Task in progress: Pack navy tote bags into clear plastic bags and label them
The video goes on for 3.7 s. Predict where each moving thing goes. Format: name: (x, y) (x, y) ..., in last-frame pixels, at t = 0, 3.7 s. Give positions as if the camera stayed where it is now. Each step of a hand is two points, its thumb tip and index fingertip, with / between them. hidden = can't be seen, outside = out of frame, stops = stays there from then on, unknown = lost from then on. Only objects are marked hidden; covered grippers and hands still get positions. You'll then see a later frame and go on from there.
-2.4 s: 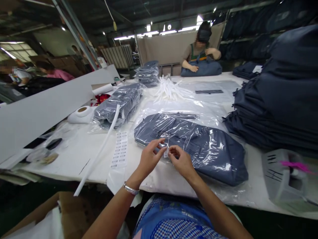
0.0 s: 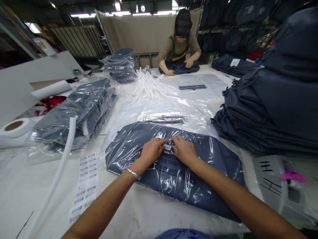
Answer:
left hand: (165, 148)/(169, 141) (215, 104)/(210, 79)
right hand: (173, 147)/(171, 143) outside

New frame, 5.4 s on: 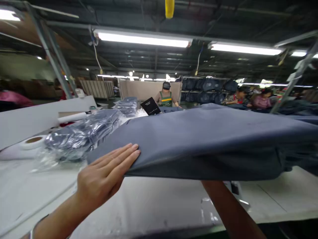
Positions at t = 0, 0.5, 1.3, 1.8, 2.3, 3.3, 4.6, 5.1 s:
navy tote bag with hang tag: (204, 141) (171, 200) (172, 200) (171, 198) (172, 195) (171, 199) (164, 206) (159, 208)
left hand: (122, 169)/(139, 154) (106, 235)/(126, 222) outside/(129, 226) (140, 160)/(150, 154) unknown

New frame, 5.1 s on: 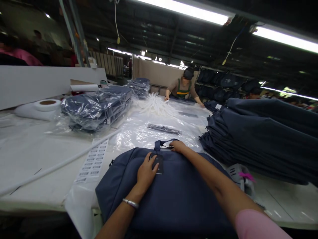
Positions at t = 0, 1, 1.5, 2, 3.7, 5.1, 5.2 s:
navy tote bag with hang tag: (166, 189) (181, 188) (186, 187) (185, 189) (180, 190) (173, 171) (171, 179)
left hand: (156, 163)/(156, 156) (151, 166)/(153, 159) (159, 168)/(161, 160) (173, 183)/(175, 180) (175, 196)/(176, 182) (166, 168)/(175, 166) (168, 186)/(176, 187)
right hand: (170, 150)/(170, 146) (166, 189)/(161, 182) (168, 187)/(163, 182) (181, 181)/(173, 174) (204, 233)/(182, 233) (169, 179)/(154, 168) (170, 195)/(154, 180)

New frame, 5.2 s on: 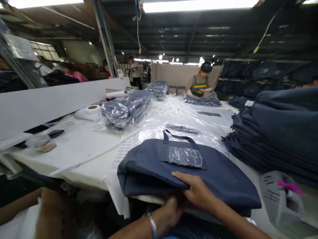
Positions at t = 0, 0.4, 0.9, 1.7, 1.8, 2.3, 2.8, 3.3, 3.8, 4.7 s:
navy tote bag with hang tag: (188, 174) (186, 175) (181, 177) (183, 178) (183, 178) (185, 165) (190, 158) (186, 145) stops
left hand: (185, 182)/(194, 184) (182, 187)/(184, 176) (177, 194)/(182, 180) (170, 181)/(176, 173) (173, 178)/(180, 167) (171, 166)/(177, 165) (176, 144)/(174, 144) (177, 145)/(176, 143) (182, 128)/(180, 133) (180, 127)/(178, 132)
right hand: (187, 190)/(171, 174) (188, 211)/(176, 201) (177, 142)/(178, 139) (183, 181)/(175, 174) (184, 180)/(176, 173) (170, 156)/(166, 153) (170, 158)/(165, 156) (182, 143)/(178, 141) (188, 135)/(186, 131) (180, 130)/(182, 130)

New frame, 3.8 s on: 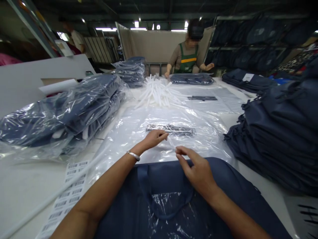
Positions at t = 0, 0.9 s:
right hand: (177, 157)/(174, 148) (165, 140)/(168, 137)

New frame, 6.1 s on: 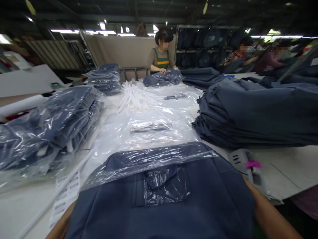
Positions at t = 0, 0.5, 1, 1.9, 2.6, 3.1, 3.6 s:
navy tote bag with hang tag: (165, 195) (162, 197) (165, 201) (157, 199) (157, 206) (142, 181) (147, 175)
clear plastic bag: (155, 150) (157, 158) (161, 178) (157, 183) (158, 188) (154, 168) (152, 158)

